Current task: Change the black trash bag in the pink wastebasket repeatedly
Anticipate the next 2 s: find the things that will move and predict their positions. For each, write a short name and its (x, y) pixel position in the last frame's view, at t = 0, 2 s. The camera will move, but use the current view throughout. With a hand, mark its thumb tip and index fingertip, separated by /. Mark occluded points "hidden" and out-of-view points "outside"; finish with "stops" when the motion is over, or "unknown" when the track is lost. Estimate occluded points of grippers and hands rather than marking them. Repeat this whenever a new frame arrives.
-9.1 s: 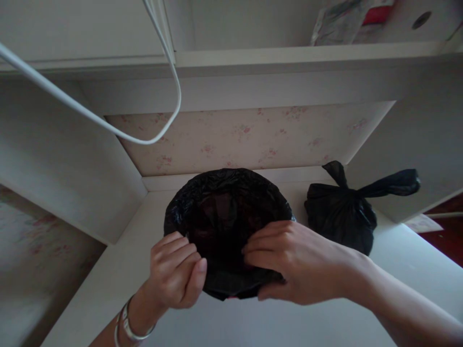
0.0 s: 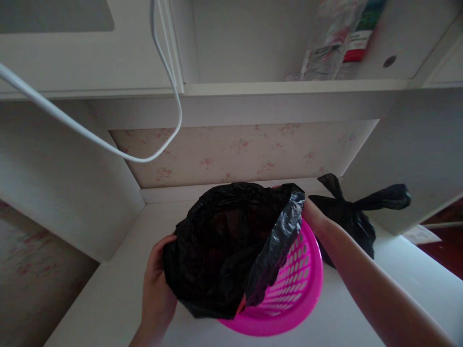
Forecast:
empty black trash bag: (233, 248) (237, 202)
left hand: (181, 255)/(175, 241) (139, 218)/(116, 223)
right hand: (278, 195)/(273, 193) (295, 124)/(286, 132)

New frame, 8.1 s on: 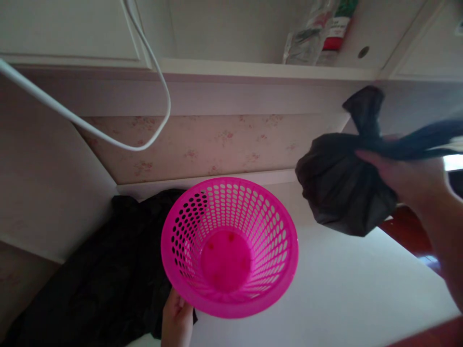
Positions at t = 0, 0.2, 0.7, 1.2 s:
tied full black trash bag: (347, 181) (335, 180) (266, 176) (226, 214)
left hand: (197, 287)/(197, 285) (197, 288)/(198, 281) (210, 301)/(208, 308) (171, 286)/(174, 288)

